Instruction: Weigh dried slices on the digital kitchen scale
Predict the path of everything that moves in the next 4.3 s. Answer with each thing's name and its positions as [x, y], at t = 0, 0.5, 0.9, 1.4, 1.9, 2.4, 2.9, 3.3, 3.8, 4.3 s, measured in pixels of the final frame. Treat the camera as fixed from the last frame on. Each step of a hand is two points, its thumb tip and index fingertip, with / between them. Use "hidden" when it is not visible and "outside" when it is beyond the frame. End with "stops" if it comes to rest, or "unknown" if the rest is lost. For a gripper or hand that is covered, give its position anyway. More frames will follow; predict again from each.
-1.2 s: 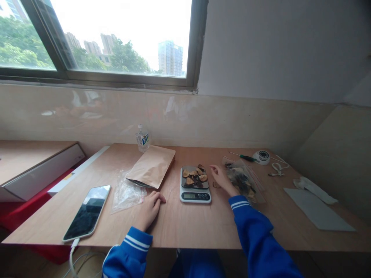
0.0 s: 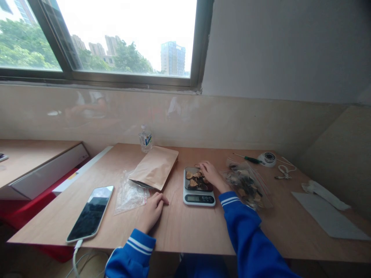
thin tan dried slice: [197, 166] [197, 163] [197, 163] [198, 161] [208, 167] hidden hidden hidden hidden hidden
left hand: [163, 200]/[167, 205] [163, 199]/[167, 205] [162, 200]/[166, 205] [163, 199]/[167, 204] [162, 199]/[166, 205] [162, 200]/[166, 204] [162, 200]/[167, 204] [151, 195]/[155, 193] [155, 196]/[159, 197] [151, 196]/[157, 194]
right hand: [201, 165]/[198, 166] [207, 162]/[203, 171] [200, 161]/[196, 161] [198, 164]/[195, 162] [211, 165]/[208, 166] [210, 165]/[204, 166] [224, 182]/[220, 182] [222, 177]/[217, 174] [198, 160]/[196, 166] [229, 178]/[223, 183]

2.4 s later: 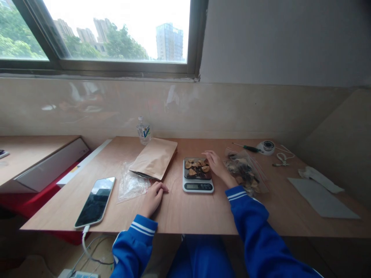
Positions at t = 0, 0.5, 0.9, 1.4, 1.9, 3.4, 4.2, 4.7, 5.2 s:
small clear zip bag: hidden hidden hidden hidden hidden [137, 183] [165, 197] [169, 203] [171, 205]
left hand: [162, 189]/[166, 193] [162, 189]/[167, 193] [151, 185]/[155, 183] [155, 186]/[160, 186] [151, 186]/[157, 184] [149, 184]/[148, 187] [183, 221]/[186, 214] [177, 215]/[180, 227] [181, 210]/[184, 217]
right hand: [208, 155]/[202, 156] [222, 171]/[218, 171] [220, 166]/[215, 164] [196, 151]/[194, 156] [227, 167]/[221, 172] [222, 168]/[219, 176] [185, 209]/[179, 208] [178, 220]/[179, 229] [179, 214]/[183, 222]

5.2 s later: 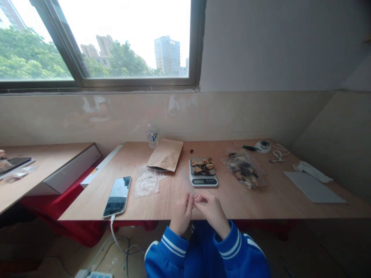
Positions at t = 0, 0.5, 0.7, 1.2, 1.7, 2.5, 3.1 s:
small clear zip bag: [183, 193] [170, 176] [176, 176] [174, 174] [171, 175] [174, 179] [171, 177]
handful of dried slices: [208, 164] [208, 164] [208, 164] [207, 163] [211, 156] [178, 170] [177, 177]
left hand: [192, 196]/[195, 203] [170, 181]/[170, 195] [178, 176]/[180, 188] [177, 177]/[177, 183] [180, 177]/[177, 178] [180, 178]/[173, 178] [175, 178]/[172, 180]
right hand: [191, 198]/[194, 206] [217, 177]/[219, 181] [214, 165]/[212, 160] [206, 163]/[204, 160] [206, 155]/[205, 155] [175, 172]/[171, 167] [176, 181]/[173, 182]

